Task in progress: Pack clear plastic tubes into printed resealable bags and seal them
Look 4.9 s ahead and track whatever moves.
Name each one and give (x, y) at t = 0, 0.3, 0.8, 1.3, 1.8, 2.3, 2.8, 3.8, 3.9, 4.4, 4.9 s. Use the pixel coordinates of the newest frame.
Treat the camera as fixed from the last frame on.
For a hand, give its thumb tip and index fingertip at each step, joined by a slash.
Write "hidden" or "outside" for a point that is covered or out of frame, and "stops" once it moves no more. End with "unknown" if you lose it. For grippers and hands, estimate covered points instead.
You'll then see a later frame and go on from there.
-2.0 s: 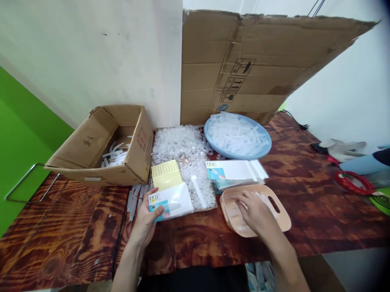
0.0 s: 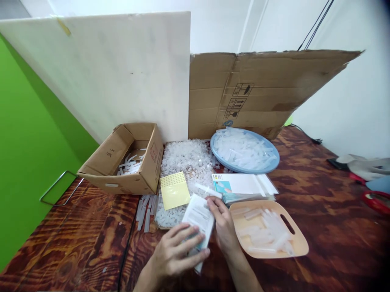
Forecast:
printed resealable bag: (197, 225) (197, 246) (191, 237) (195, 228) (201, 233) (201, 235) (201, 232) (188, 197) (185, 195) (185, 212) (188, 226)
white adhesive liner strip: (208, 191) (196, 206) (171, 193) (137, 179) (107, 168) (81, 157) hidden hidden hidden hidden hidden
left hand: (194, 261)/(194, 252) (193, 233)/(199, 221) (166, 187)/(169, 191) (132, 145)/(131, 142) (97, 149)/(102, 145) (83, 158)/(82, 158) (121, 167)/(127, 167) (179, 203)/(181, 199) (178, 206)/(180, 203) (178, 232)/(176, 233) (180, 246)/(181, 251)

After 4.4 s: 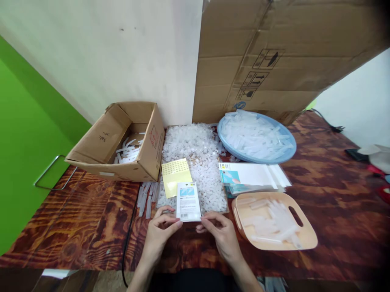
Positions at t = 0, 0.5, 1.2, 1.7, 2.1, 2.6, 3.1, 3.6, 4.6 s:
printed resealable bag: (188, 202) (191, 215) (191, 213) (189, 214) (188, 221) (189, 222) (193, 223) (200, 226) (200, 215)
left hand: (181, 222)/(179, 222) (183, 235)/(183, 239) (183, 234)/(183, 239) (182, 229)/(182, 241) (177, 227)/(178, 232) (190, 238)/(189, 238) (193, 241)/(187, 242) (194, 241)/(186, 243) (202, 234)/(201, 231)
right hand: (203, 220)/(202, 221) (206, 233)/(208, 236) (205, 232)/(208, 235) (202, 226)/(206, 237) (205, 222)/(208, 238) (193, 235)/(196, 226) (203, 235)/(204, 232) (216, 224)/(216, 234) (203, 212)/(208, 230)

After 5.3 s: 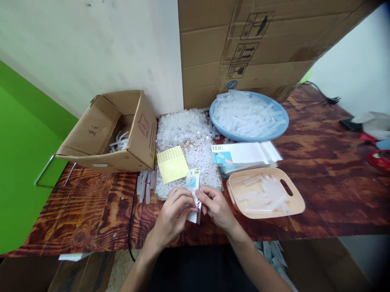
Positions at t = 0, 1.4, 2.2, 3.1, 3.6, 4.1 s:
printed resealable bag: (193, 195) (193, 191) (188, 189) (190, 187) (204, 197) hidden
left hand: (194, 206)/(195, 210) (189, 199)/(185, 186) (185, 204)/(176, 209) (188, 203)/(181, 207) (200, 214)/(193, 215) (198, 185)/(201, 186)
right hand: (195, 191)/(201, 206) (206, 188)/(206, 200) (202, 198)/(206, 198) (193, 200)/(195, 188) (238, 198)/(223, 185) unknown

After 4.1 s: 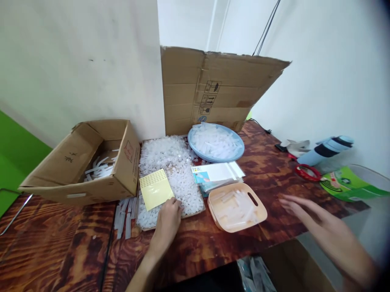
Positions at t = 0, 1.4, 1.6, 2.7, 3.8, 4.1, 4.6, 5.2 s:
clear plastic tube: hidden (191, 204) (190, 207) (188, 202) (194, 195) (201, 192) (202, 192) (184, 196)
small clear tube cap: hidden hidden hidden hidden hidden hidden (169, 177) (173, 196)
left hand: (182, 207)/(185, 208) (178, 206)/(180, 208) (180, 211)/(181, 213) (175, 202)/(178, 206) (166, 172)/(168, 172) (176, 169)/(173, 166) (169, 177)/(170, 174) (171, 194)/(171, 196)

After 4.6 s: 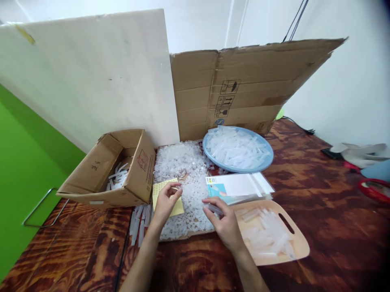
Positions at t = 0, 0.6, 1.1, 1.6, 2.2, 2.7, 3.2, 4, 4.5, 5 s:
printed resealable bag: (238, 185) (238, 185) (238, 185) (238, 185) (212, 186) (186, 210) (183, 220) (173, 225) (186, 227) (181, 215)
clear plastic tube: (215, 210) (194, 213) (205, 216) (206, 218) (255, 202) (215, 200) (195, 212) (167, 222) (181, 221) hidden
clear plastic tube: hidden hidden hidden hidden hidden hidden hidden hidden (225, 211) (191, 257)
small clear tube cap: (180, 187) (183, 211) hidden hidden hidden hidden hidden hidden hidden hidden
white adhesive liner strip: hidden hidden hidden hidden hidden (211, 202) (210, 218) (192, 202) (213, 215) (204, 201)
left hand: (181, 188)/(181, 184) (181, 209)/(181, 210) (185, 216)/(189, 216) (199, 218)/(199, 222) (198, 182)/(195, 181) (172, 208)/(170, 200) (169, 213)/(169, 207) (161, 232)/(159, 217) (169, 230)/(171, 214) (163, 214)/(165, 203)
right hand: (205, 207)/(203, 204) (189, 213)/(187, 210) (195, 213)/(196, 216) (203, 216)/(206, 219) (252, 205)/(248, 193) (217, 201)/(222, 193) (197, 214)/(197, 216) (249, 215)/(249, 219) (235, 212)/(241, 206) (215, 219)/(210, 213)

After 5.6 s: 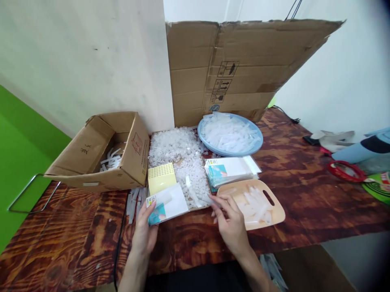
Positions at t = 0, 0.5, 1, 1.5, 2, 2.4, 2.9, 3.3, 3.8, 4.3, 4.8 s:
printed resealable bag: (171, 203) (178, 202) (175, 201) (179, 212) (185, 238) (180, 228) (189, 223) (189, 206) (176, 194) (174, 191) (175, 197)
clear plastic tube: (216, 204) (190, 205) (173, 208) hidden hidden hidden hidden hidden hidden hidden hidden
white adhesive liner strip: (191, 188) (206, 194) (205, 193) (191, 178) (181, 200) (169, 194) hidden hidden hidden hidden hidden
left hand: (157, 200)/(157, 194) (164, 198)/(163, 190) (163, 196)/(161, 187) (175, 235)/(180, 229) (181, 203)/(183, 196) (165, 190)/(170, 191) (105, 143)/(104, 140) (144, 185)/(146, 174) (168, 199)/(172, 190) (163, 196)/(167, 193) (165, 211)/(166, 212)
right hand: (214, 205)/(207, 197) (204, 198)/(206, 197) (198, 203)/(186, 194) (199, 191)/(190, 190) (181, 203)/(179, 207) (179, 202)/(172, 201) (189, 193)/(183, 191) (198, 185)/(195, 181) (186, 191)/(187, 185) (187, 193)/(184, 192) (195, 207)/(193, 208)

